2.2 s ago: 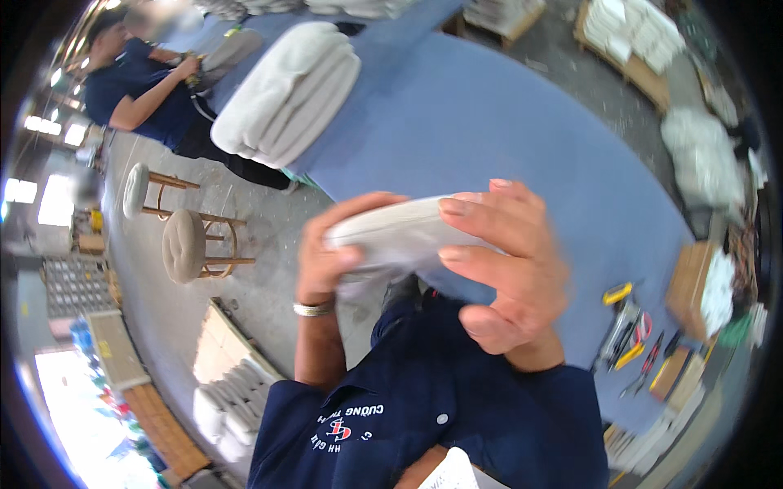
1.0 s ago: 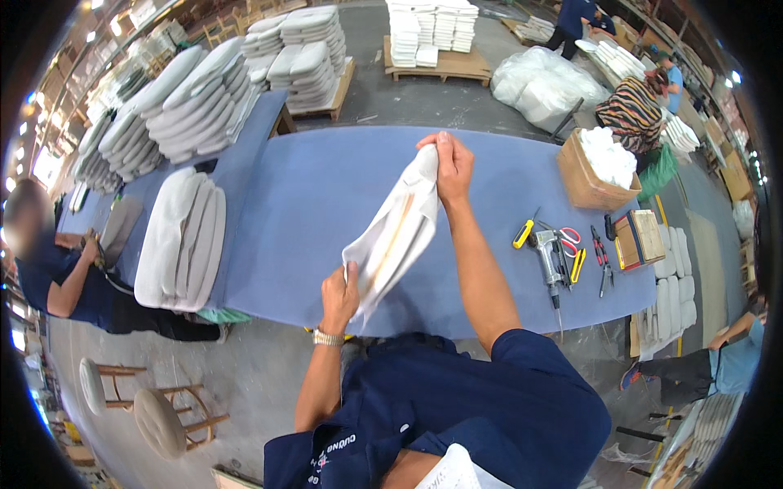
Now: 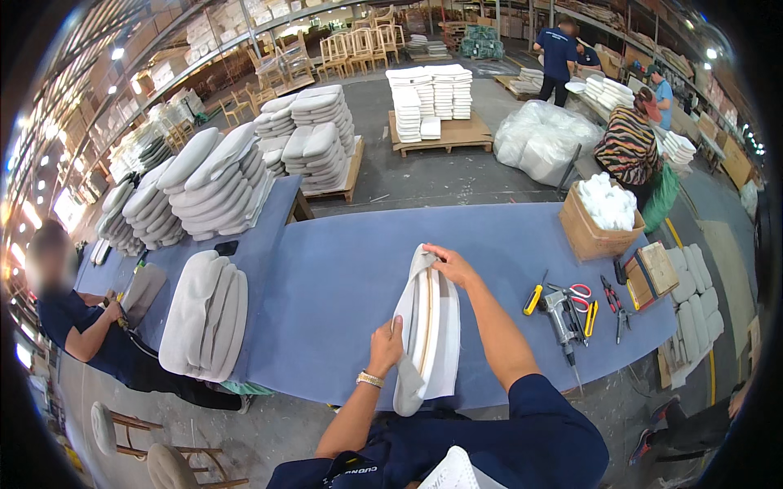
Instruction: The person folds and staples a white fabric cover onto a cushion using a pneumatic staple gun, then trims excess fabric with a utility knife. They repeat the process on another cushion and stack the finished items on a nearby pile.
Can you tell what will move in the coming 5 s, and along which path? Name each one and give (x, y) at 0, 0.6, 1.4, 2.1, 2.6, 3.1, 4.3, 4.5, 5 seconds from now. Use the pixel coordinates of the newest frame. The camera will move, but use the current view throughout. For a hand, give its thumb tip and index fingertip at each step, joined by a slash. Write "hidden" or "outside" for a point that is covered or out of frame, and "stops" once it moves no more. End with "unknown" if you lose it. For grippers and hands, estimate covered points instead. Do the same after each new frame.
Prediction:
light grey fabric-covered cushion: (426, 328) (419, 331) (413, 309) (419, 286) (406, 276) (408, 275) (420, 316) (419, 316) (409, 310)
left hand: (403, 317)/(404, 321) (410, 259)/(408, 251) (403, 242)/(412, 248) (413, 245)/(417, 242) (400, 253)/(402, 250) (410, 258)/(413, 256) (351, 486)/outside (350, 488)/outside (346, 323)/(338, 318)
right hand: (436, 268)/(423, 249) (414, 257)/(414, 251) (419, 242)/(418, 245) (427, 241)/(422, 243) (411, 240)/(404, 246) (417, 242)/(410, 252) (438, 239)/(435, 251) (436, 240)/(434, 254) (418, 245)/(412, 248)

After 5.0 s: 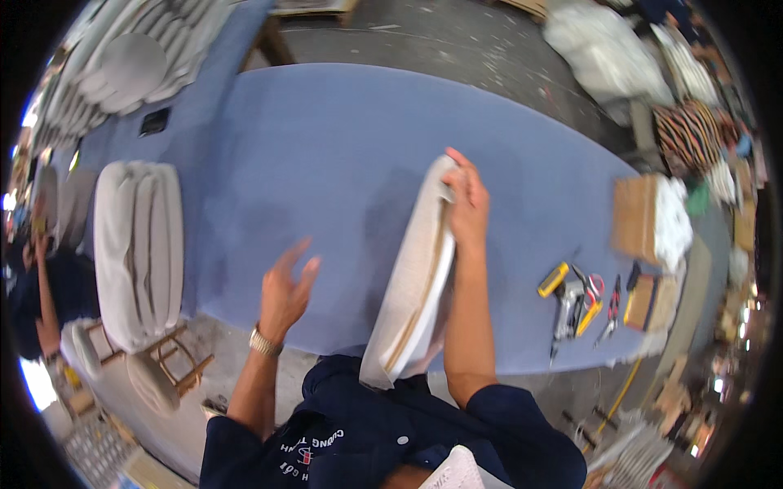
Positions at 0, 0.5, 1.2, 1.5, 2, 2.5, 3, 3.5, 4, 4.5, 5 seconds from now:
light grey fabric-covered cushion: (415, 275) (415, 267) (424, 248) (426, 254) (436, 258) (453, 268) (453, 266) (452, 263) (447, 258) (445, 256) (445, 246)
silver pneumatic staple gun: (568, 308) (568, 308) (568, 308) (568, 308) (568, 308) (568, 308) (566, 304) (572, 267) (528, 239) stops
left hand: (319, 273)/(307, 255) (423, 190)/(418, 174) (425, 212)/(435, 214) (427, 225)/(434, 229) (463, 176)/(480, 171) (459, 190)/(468, 173) (461, 198)/(467, 165) (476, 220)/(489, 171) (473, 226)/(489, 171) (475, 228)/(488, 170) (479, 199)/(494, 174)
right hand: (455, 173)/(442, 170) (448, 164)/(430, 170) (463, 189)/(440, 205) (466, 200)/(442, 215) (484, 211)/(460, 223) (483, 232)/(478, 225) (554, 318)/(579, 301) (560, 276)/(572, 249) (523, 255)/(520, 202) (525, 262)/(513, 195) (521, 246)/(505, 195)

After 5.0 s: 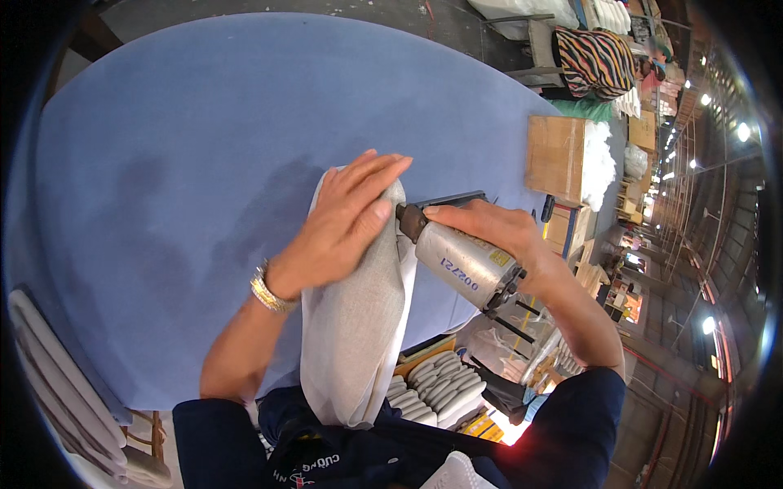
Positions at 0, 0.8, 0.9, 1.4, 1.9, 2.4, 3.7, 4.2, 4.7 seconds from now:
light grey fabric-covered cushion: (357, 297) (347, 299) (351, 298) (357, 291) (353, 292) (344, 294) (447, 476) (421, 486) (431, 473)
silver pneumatic staple gun: (462, 254) (438, 261) (450, 256) (448, 249) (445, 249) (421, 279) (416, 319) stops
left hand: (388, 215)/(402, 165) (397, 165)/(377, 201) (404, 163)/(380, 200) (415, 158)/(386, 195) (413, 153)/(384, 192) (361, 127)/(361, 162) (466, 479)/(478, 474) outside (445, 483)/outside
right hand: (460, 274)/(431, 212) (442, 281)/(410, 219) (451, 281)/(416, 211) (451, 284)/(422, 195) (445, 280)/(422, 195) (430, 288)/(430, 232) (518, 472)/(506, 463) outside outside/(379, 482)

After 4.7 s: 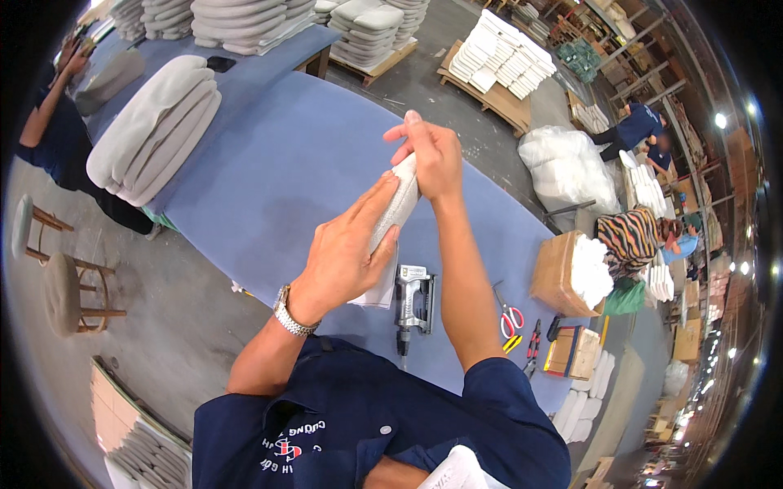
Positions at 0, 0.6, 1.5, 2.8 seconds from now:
light grey fabric-covered cushion: (389, 220) (336, 246) (310, 238) (337, 262)
left hand: (393, 230)/(393, 178) (327, 263)/(317, 216) (264, 245)/(252, 207) (250, 273)/(246, 262)
right hand: (410, 117)/(389, 135) (361, 252)/(345, 205) (385, 201)/(359, 214) (427, 205)/(411, 212)

